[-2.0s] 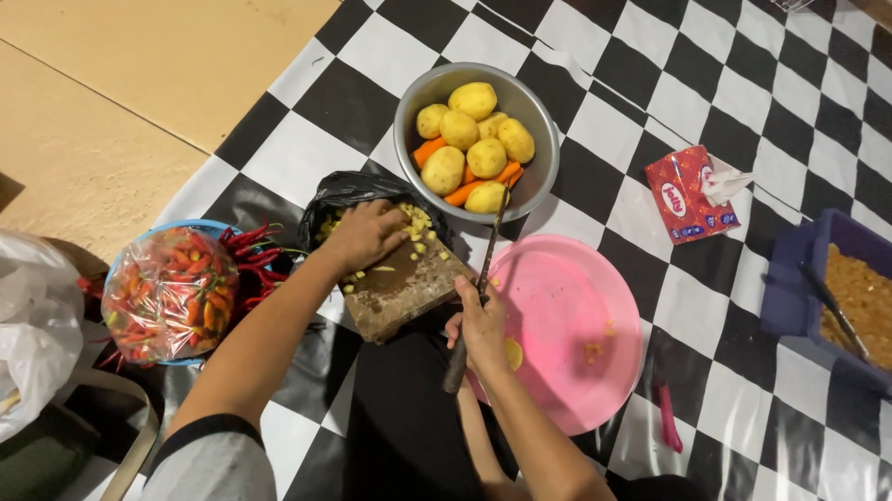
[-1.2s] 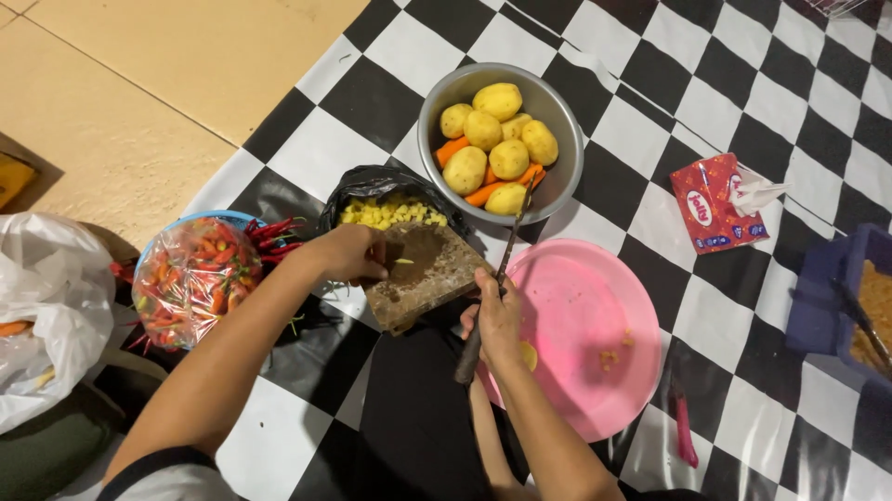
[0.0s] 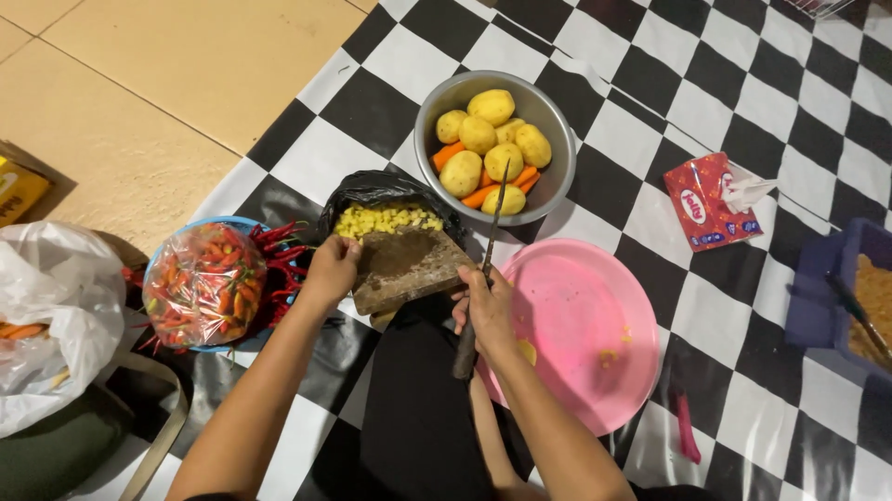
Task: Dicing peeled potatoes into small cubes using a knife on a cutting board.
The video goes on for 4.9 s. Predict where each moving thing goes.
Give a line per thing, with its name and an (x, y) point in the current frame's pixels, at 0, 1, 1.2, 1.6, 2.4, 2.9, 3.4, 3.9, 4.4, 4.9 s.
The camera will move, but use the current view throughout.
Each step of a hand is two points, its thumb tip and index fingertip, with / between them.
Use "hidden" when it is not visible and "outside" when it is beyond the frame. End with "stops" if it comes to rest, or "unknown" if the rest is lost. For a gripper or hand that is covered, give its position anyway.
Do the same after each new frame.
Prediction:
worn wooden cutting board: (408, 270) (424, 303) (531, 320) (549, 311) (551, 320) stops
long dark-handled knife: (484, 273) (535, 334) (616, 383) (607, 376) (575, 356) (569, 362) (569, 379) (580, 375) (584, 388) (565, 389)
peeled potato: (525, 354) hidden hidden hidden hidden hidden (486, 344) (503, 320) (552, 326) (545, 327)
left hand: (356, 249)/(358, 253) (394, 336)/(395, 335) (500, 332)/(502, 331) (530, 320)/(530, 316) (543, 315)/(542, 309) (530, 299)/(535, 284) (483, 367)/(491, 318) (516, 336)/(503, 305) (552, 349)/(554, 313) (560, 364)/(549, 305)
right hand: (467, 261)/(460, 283) (516, 362)/(511, 338) (593, 396)/(586, 385) (593, 372)/(587, 377) (571, 387)/(576, 391) (562, 390)/(570, 395) (561, 387)/(567, 390) (574, 386)/(575, 388) (580, 395)/(583, 395) (559, 394)/(562, 394)

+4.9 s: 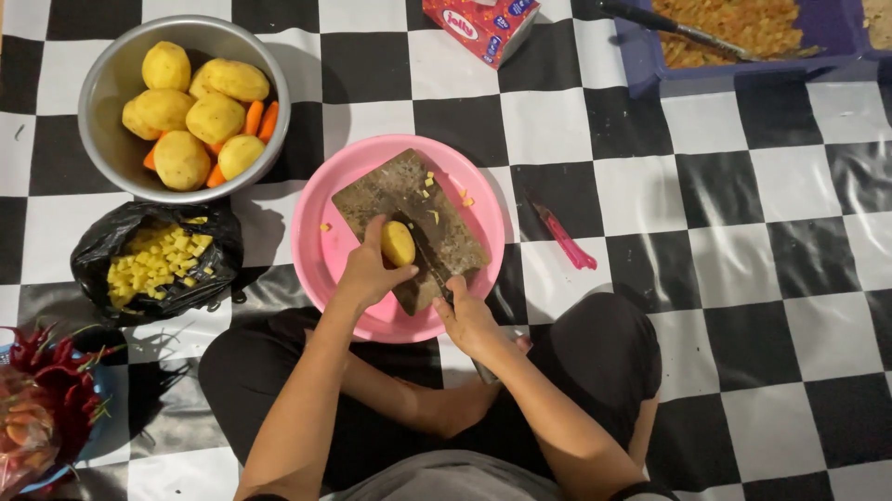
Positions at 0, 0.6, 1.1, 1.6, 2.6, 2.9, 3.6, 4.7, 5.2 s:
long dark-handled knife: (443, 288) (443, 288) (431, 292) (436, 290) (431, 291) (439, 298) (433, 304) (443, 297) (429, 298)
peeled potato: (397, 244) (399, 245) (391, 250) (394, 249) (393, 249) (391, 248) (389, 248) (378, 247) (383, 255)
left hand: (417, 275)/(384, 222) (413, 272)/(393, 233) (403, 274)/(377, 245) (400, 272)/(380, 246) (395, 266)/(379, 248) (395, 268)/(380, 249) (395, 271)/(381, 247) (399, 252)/(367, 254) (378, 245)/(376, 249)
right hand: (435, 299)/(447, 292) (441, 300)/(452, 292) (437, 309)/(445, 302) (445, 319)/(461, 320) (435, 303)/(448, 305) (448, 327)/(462, 326) (442, 331)/(458, 328) (447, 322)/(460, 323) (437, 322)/(449, 324)

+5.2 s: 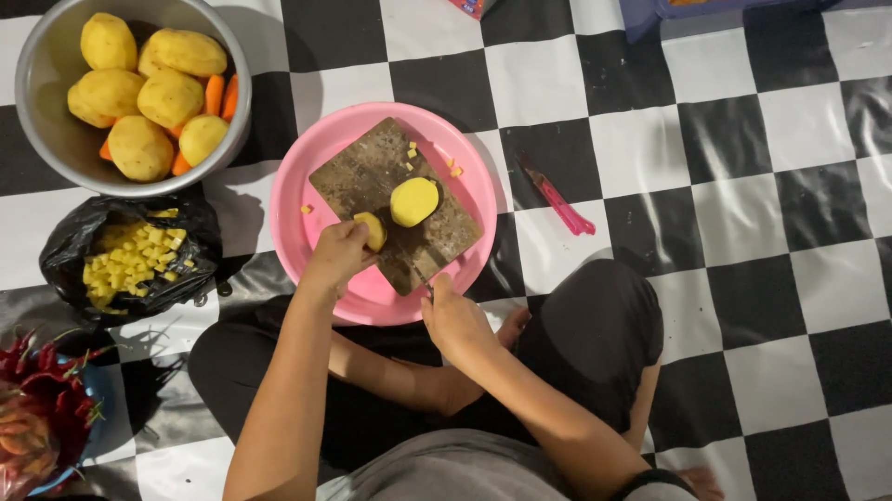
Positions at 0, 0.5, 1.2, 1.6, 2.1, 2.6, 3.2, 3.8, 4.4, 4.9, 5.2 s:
long dark-handled knife: (417, 276) (421, 285) (419, 283) (419, 278) (416, 285) (416, 280) (415, 278) (412, 278) (443, 257) (433, 258) (433, 261)
peeled potato: (368, 231) (370, 230) (370, 230) (372, 232) (373, 228) (378, 227) (384, 222) (358, 213) (377, 215) stops
left hand: (360, 222)/(361, 224) (367, 231)/(371, 227) (368, 233)/(374, 229) (369, 234)/(374, 227) (366, 230)/(373, 227) (377, 234)/(382, 231) (390, 220)/(371, 219) (369, 217)/(356, 208) (383, 215)/(368, 191) (395, 247)/(346, 193) (399, 242)/(356, 198)
right hand: (426, 301)/(439, 301) (433, 314)/(449, 313) (427, 310)/(444, 311) (425, 295)/(439, 286) (429, 315)/(443, 317) (423, 302)/(438, 305) (419, 291)/(428, 288) (417, 297)/(426, 294) (444, 278)/(459, 276) stops

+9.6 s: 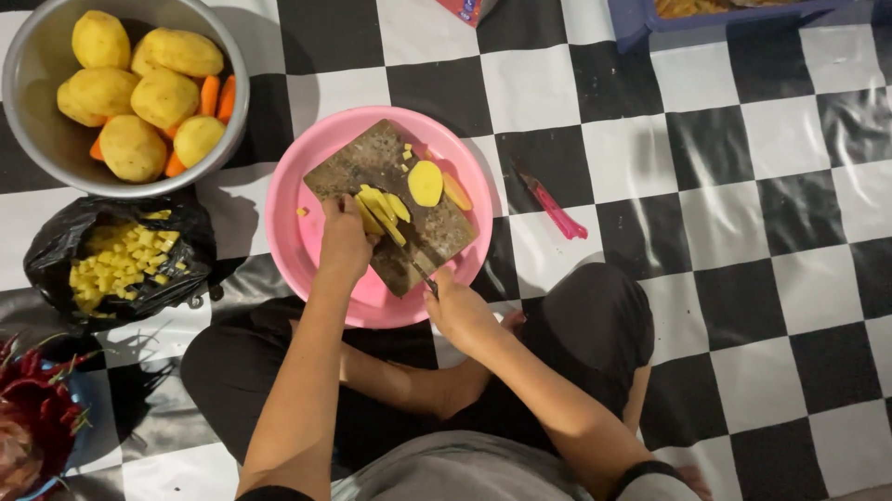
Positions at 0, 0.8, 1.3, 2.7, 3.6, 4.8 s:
long dark-handled knife: (421, 273) (410, 274) (404, 274) (442, 265) (457, 258) (471, 272)
left hand: (378, 243)/(344, 199) (359, 238)/(341, 196) (367, 235)/(346, 198) (357, 205)/(342, 200) (407, 229)/(330, 180) (396, 211)/(352, 168)
right hand: (426, 296)/(441, 292) (418, 296)/(432, 294) (415, 300)/(428, 298) (453, 304)/(465, 296) (475, 300)/(489, 296) (487, 312)/(500, 308)

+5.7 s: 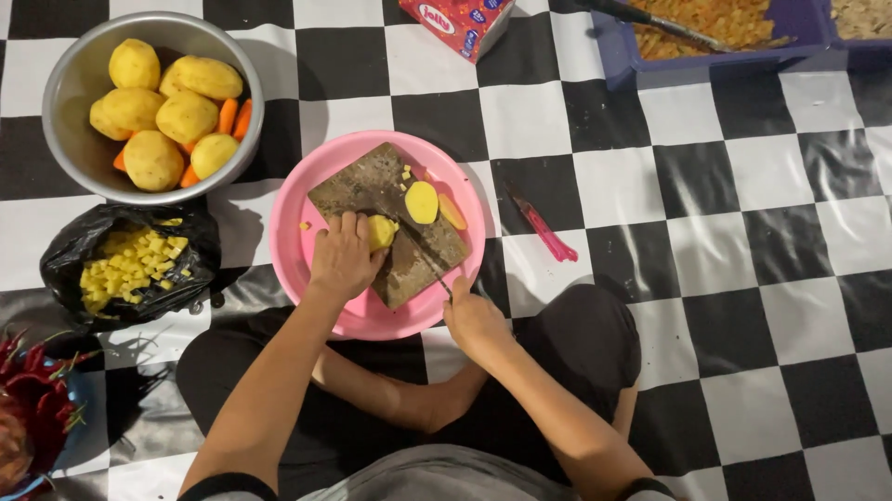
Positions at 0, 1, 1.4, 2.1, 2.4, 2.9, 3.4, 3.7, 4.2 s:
long dark-handled knife: (436, 274) (429, 276) (432, 285) (425, 281) (425, 286) (415, 274) (426, 290) (416, 286) (406, 277)
right hand: (448, 305)/(460, 302) (436, 301)/(449, 299) (440, 311)/(454, 308) (432, 308)/(447, 302) (430, 311)/(446, 308) (420, 297)/(434, 292) (429, 318)/(445, 315) (420, 309)/(437, 308) (410, 296)/(425, 291)

